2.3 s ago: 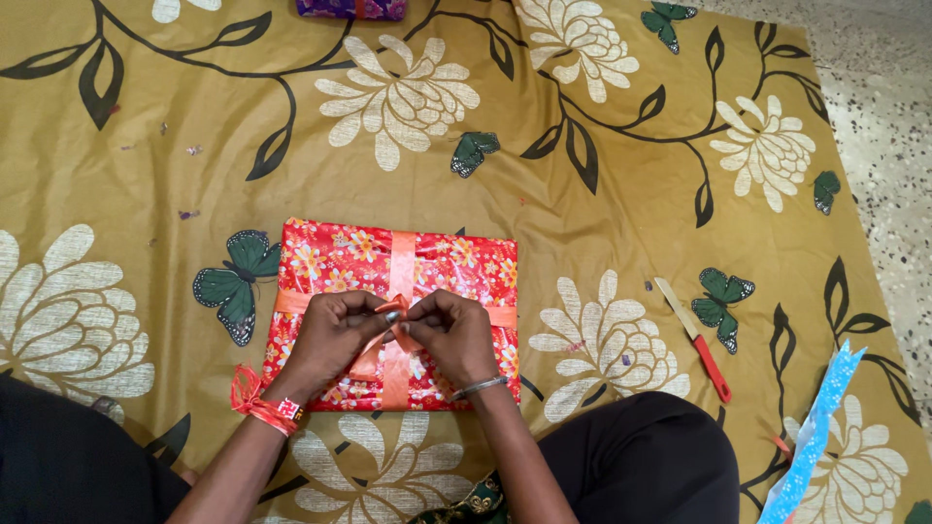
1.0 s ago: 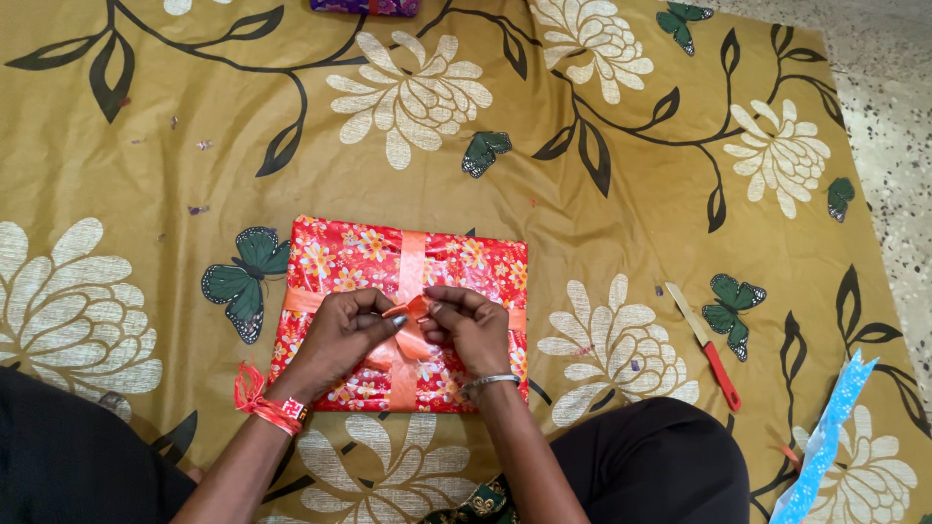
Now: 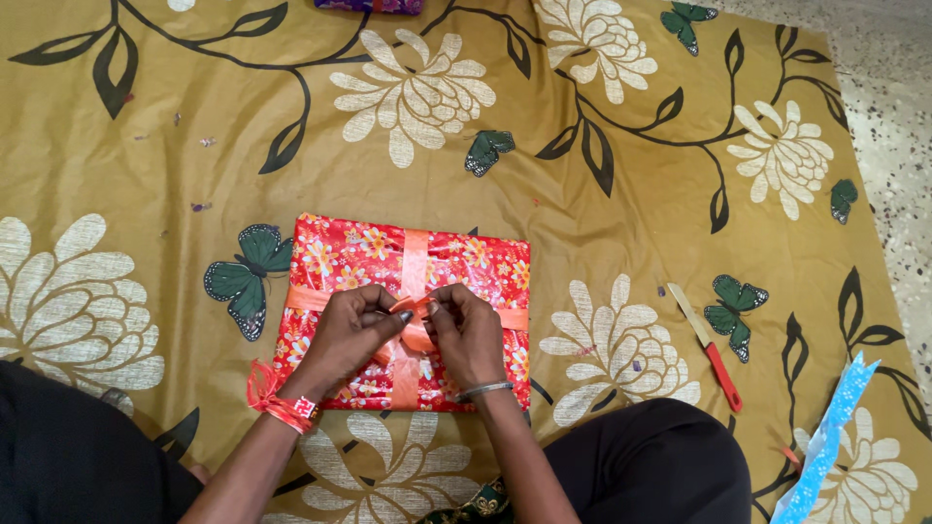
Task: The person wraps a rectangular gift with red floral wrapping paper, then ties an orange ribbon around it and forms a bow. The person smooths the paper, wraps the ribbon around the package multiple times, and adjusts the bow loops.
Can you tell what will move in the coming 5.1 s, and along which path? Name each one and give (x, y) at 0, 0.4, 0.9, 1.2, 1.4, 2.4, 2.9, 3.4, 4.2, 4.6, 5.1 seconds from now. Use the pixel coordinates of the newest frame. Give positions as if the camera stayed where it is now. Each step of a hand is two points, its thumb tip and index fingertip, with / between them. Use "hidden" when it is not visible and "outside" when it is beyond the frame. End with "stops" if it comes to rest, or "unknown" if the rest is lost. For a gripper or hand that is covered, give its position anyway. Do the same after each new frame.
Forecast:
right hand: (433, 307)/(431, 306) (416, 329)/(419, 302) (426, 317)/(420, 293) (414, 327)/(418, 293) (415, 324)/(419, 293) (423, 325)/(417, 312) (421, 322)/(417, 316) (420, 322)/(416, 313) (424, 322)/(418, 319) (420, 322)/(422, 304) (416, 320)/(420, 304)

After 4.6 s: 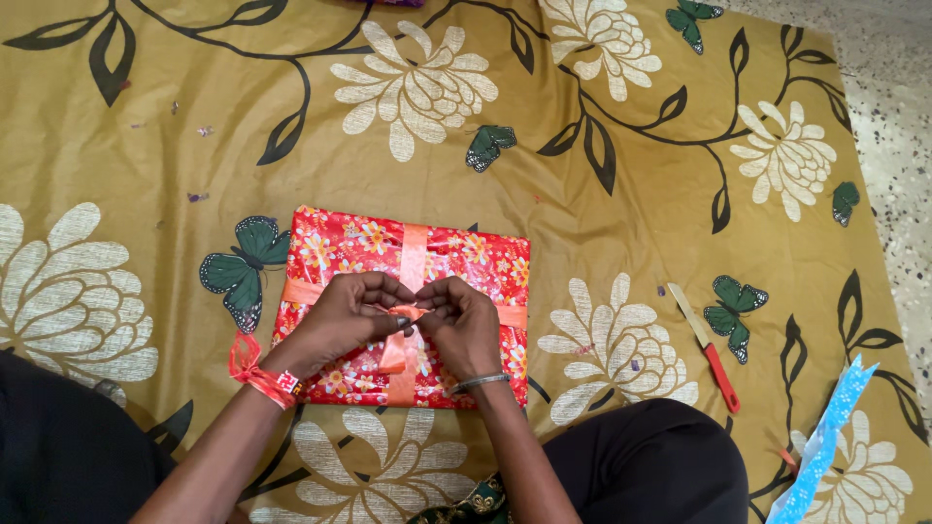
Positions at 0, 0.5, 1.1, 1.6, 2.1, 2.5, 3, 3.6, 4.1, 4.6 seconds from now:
left hand: (405, 323)/(410, 300) (405, 313)/(405, 301) (403, 307)/(394, 300) (405, 310)/(391, 308) (405, 312)/(389, 309) (407, 312)/(395, 308) (408, 314)/(398, 307) (409, 318)/(390, 310) (395, 320)/(404, 313) (387, 306)/(401, 311)
right hand: (421, 317)/(422, 299) (416, 316)/(421, 300) (426, 309)/(419, 295) (423, 307)/(419, 304) stops

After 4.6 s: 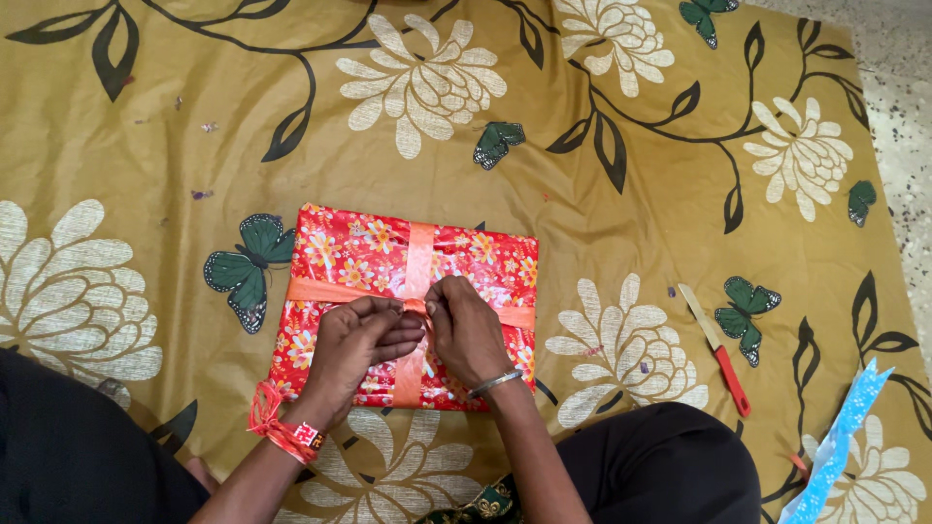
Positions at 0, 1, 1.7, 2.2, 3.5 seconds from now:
left hand: (391, 307)/(405, 312) (388, 302)/(397, 312) (389, 305)/(407, 311) (406, 317)/(407, 292) (393, 311)/(390, 299)
right hand: (433, 303)/(439, 301) (438, 298)/(441, 297) (412, 328)/(426, 308) (426, 316)/(429, 307) (426, 316)/(426, 305)

